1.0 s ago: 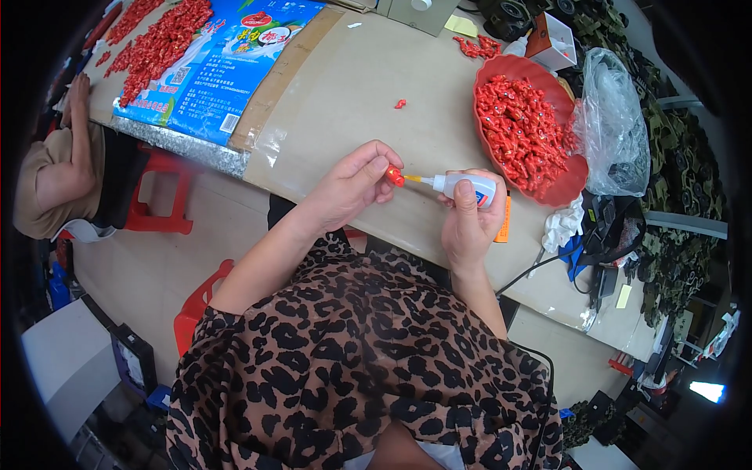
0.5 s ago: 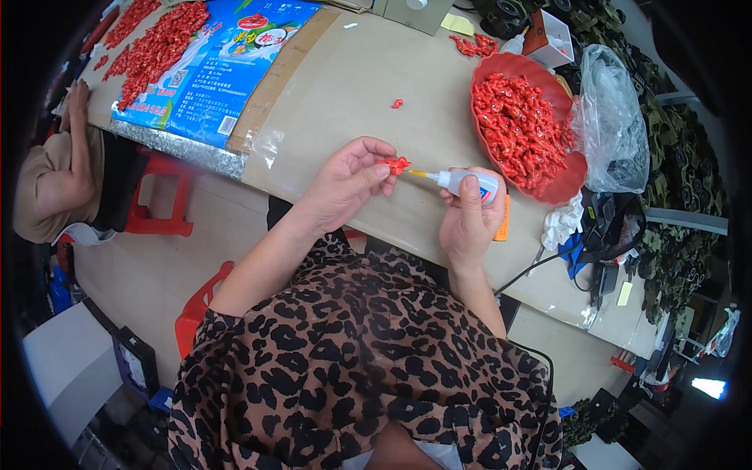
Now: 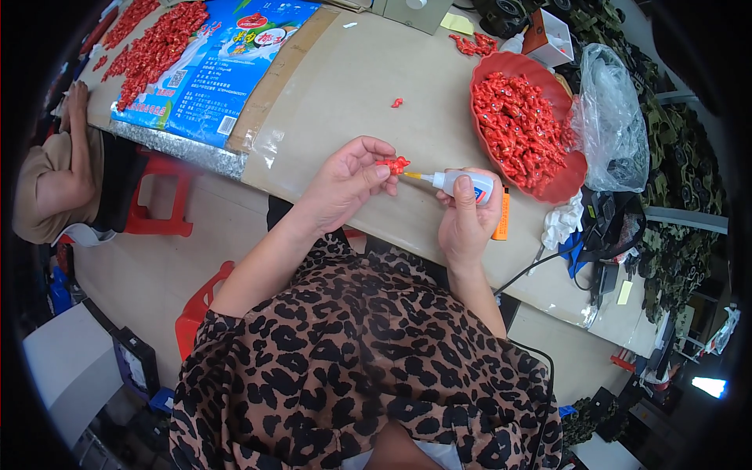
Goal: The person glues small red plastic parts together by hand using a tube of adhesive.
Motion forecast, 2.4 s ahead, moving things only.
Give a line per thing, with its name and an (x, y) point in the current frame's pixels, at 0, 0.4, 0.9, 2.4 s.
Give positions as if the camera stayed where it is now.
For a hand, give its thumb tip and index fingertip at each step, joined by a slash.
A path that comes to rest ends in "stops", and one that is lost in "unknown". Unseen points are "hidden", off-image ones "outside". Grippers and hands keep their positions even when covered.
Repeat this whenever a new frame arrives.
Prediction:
white glue bottle with yellow nozzle: (462, 184) (464, 182) (461, 182) (436, 103)
right hand: (467, 180)/(470, 173) (471, 177)/(471, 171) (466, 179)/(471, 172) (409, 111)/(421, 112)

